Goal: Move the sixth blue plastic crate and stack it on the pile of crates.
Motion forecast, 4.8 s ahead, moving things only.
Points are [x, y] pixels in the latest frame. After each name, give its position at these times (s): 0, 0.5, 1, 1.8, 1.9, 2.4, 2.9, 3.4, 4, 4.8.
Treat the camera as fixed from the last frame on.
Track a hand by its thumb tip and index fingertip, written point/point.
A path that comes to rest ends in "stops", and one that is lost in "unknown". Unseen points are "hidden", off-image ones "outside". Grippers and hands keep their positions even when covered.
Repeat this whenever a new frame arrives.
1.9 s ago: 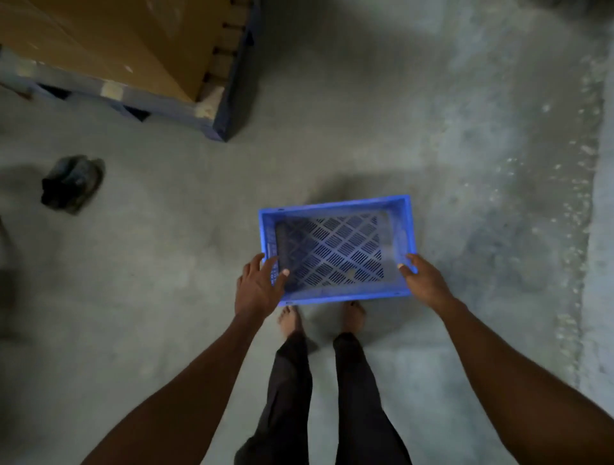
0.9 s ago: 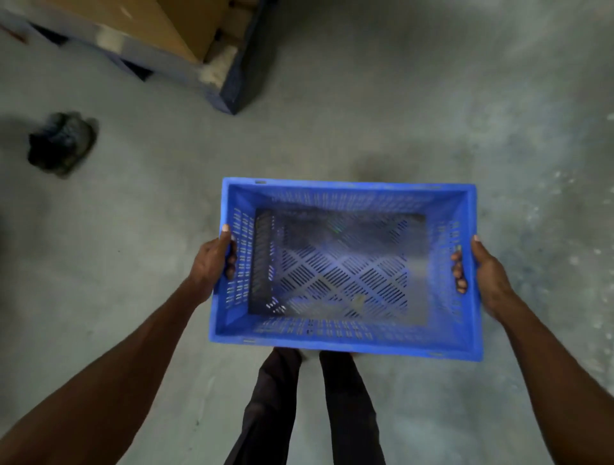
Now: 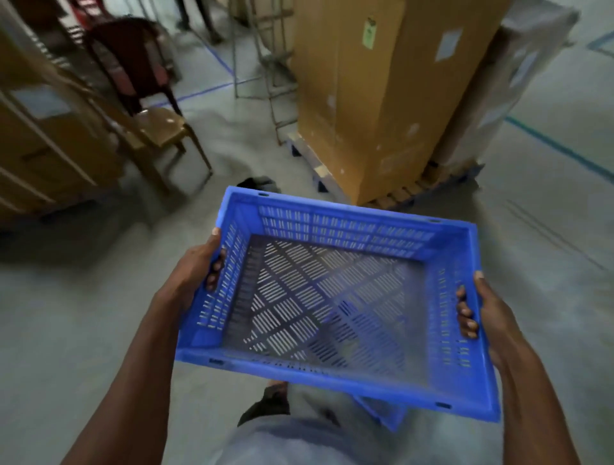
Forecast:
blue crate with lattice bottom: [341, 302] [111, 425] outside hidden hidden hidden hidden hidden hidden hidden
left hand: [220, 225]/[225, 255] outside unknown
right hand: [478, 272]/[462, 296] [192, 277]/[222, 292] outside outside unknown

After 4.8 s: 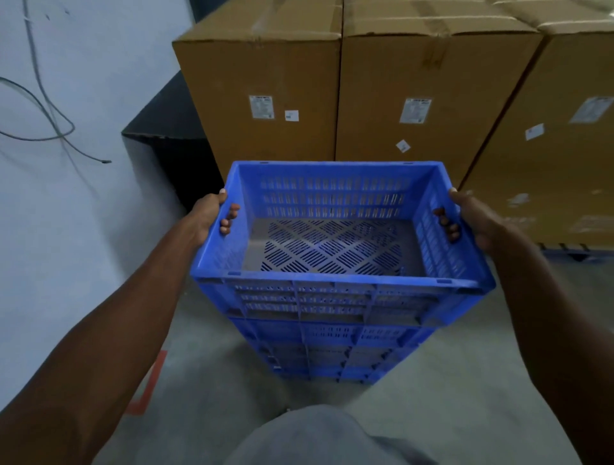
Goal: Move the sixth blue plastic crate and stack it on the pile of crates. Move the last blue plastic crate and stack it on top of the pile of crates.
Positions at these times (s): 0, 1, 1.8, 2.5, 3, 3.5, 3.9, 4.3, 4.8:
left hand: [225, 191]/[237, 210] [229, 191]/[234, 212] [405, 202]/[391, 162] outside unknown
right hand: [451, 189]/[438, 216] [449, 194]/[441, 219] [501, 228]/[523, 203] outside unknown

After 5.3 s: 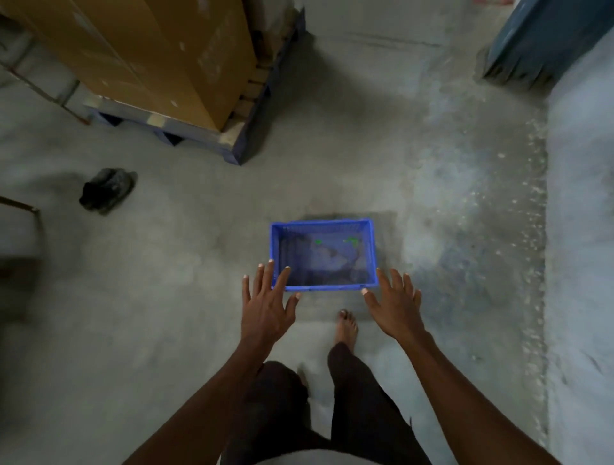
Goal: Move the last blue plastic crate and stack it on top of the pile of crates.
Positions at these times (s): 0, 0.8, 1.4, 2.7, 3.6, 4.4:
blue crate with solid stained bottom: [322, 254] [324, 256] [324, 250] [150, 350] outside hidden
left hand: [296, 296]/[285, 271] [284, 253]/[270, 250] [264, 233]/[270, 246] outside unknown
right hand: [366, 290]/[380, 270] [361, 250]/[374, 253] [375, 221]/[374, 238] [167, 179]/[196, 207] unknown

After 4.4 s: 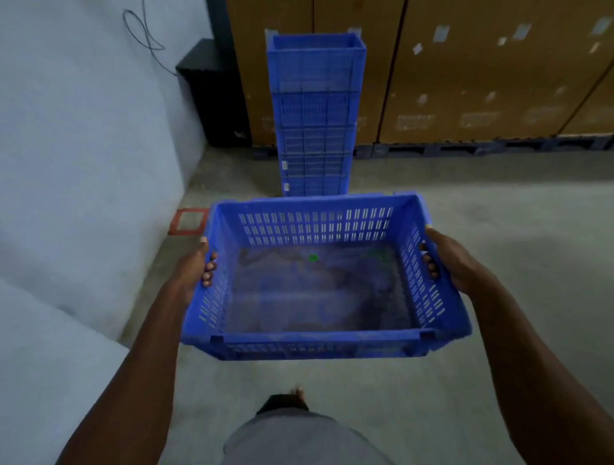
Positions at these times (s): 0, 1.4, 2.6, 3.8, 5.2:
blue crate with solid stained bottom: [322, 278] [311, 18] [317, 17] [316, 13] [320, 11]
left hand: [204, 238]/[214, 257] outside outside outside outside
right hand: [426, 225]/[423, 247] outside outside outside outside

